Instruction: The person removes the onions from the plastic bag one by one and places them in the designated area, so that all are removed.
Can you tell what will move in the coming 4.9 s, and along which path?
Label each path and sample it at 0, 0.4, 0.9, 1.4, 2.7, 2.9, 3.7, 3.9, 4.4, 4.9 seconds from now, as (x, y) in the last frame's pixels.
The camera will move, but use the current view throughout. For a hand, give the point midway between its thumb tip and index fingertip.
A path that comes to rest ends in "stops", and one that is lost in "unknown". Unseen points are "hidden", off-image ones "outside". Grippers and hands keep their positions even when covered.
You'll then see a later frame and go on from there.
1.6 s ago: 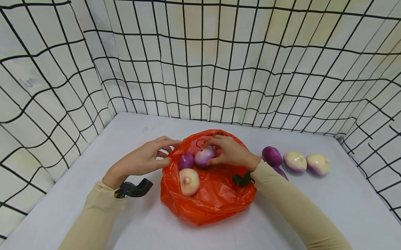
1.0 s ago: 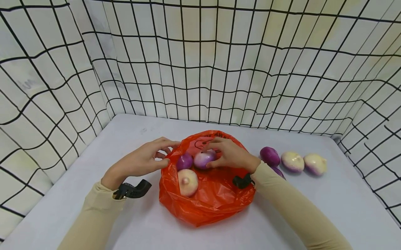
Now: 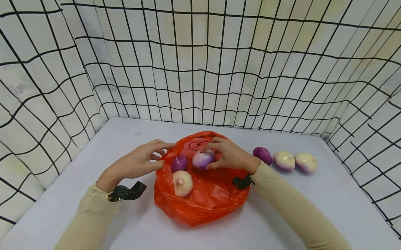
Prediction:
purple-and-white oval onion: (203, 160) (208, 157) (214, 153) (222, 151) (250, 150) (254, 151) (268, 156) (272, 157) (281, 161) (289, 167)
right hand: (196, 161) (201, 158) (207, 155) (216, 153) (243, 152) (247, 152) (262, 157) (266, 158) (275, 163) (283, 169)

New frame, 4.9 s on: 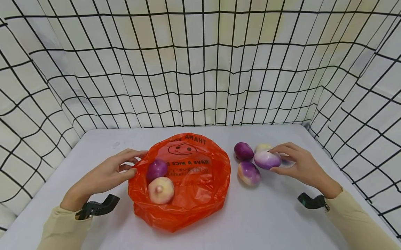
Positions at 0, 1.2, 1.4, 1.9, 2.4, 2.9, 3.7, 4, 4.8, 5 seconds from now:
purple-and-white oval onion: (268, 160) (272, 170) stops
right hand: (262, 162) (267, 172) (267, 173) (269, 170) (269, 162) (251, 157) (205, 153) (188, 155) (159, 173) (157, 178)

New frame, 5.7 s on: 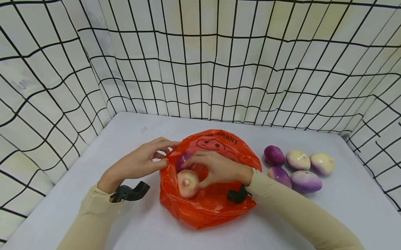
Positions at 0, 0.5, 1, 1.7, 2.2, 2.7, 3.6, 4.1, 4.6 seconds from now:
cream onion with purple base: (188, 183) (188, 184) (188, 184) (192, 179) (199, 174) (210, 165) (239, 157) (260, 155) (282, 156)
right hand: (181, 178) (179, 182) (180, 183) (186, 177) (193, 172) (204, 165) (232, 156) (253, 154) (274, 154)

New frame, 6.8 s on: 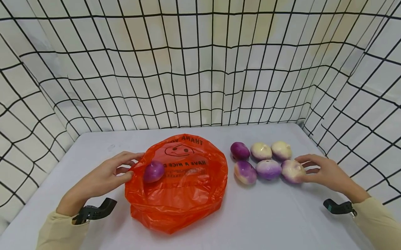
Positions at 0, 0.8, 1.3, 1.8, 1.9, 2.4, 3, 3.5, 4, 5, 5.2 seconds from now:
right hand: (286, 168) (284, 157) (260, 150) (225, 143) (219, 143) (187, 152) (164, 160) (159, 165) (154, 169) (149, 171) (150, 169)

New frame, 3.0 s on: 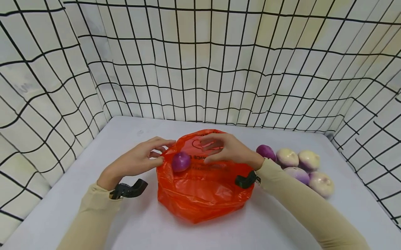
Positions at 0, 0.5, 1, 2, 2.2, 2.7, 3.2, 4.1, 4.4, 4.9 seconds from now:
round purple onion: (181, 162) (181, 162) (181, 162) (183, 162) (184, 161) (189, 159) (197, 157) (222, 152) (229, 151) (243, 155)
right hand: (194, 151) (187, 155) (181, 159) (176, 160) (177, 158) (185, 156) (193, 155) (218, 150) (226, 150) (239, 154)

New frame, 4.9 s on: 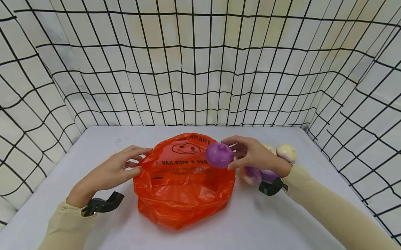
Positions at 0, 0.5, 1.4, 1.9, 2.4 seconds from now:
round purple onion: (219, 156) (233, 161) (249, 177) (252, 191) hidden
right hand: (216, 155) (230, 161) (246, 178) (249, 188) unknown

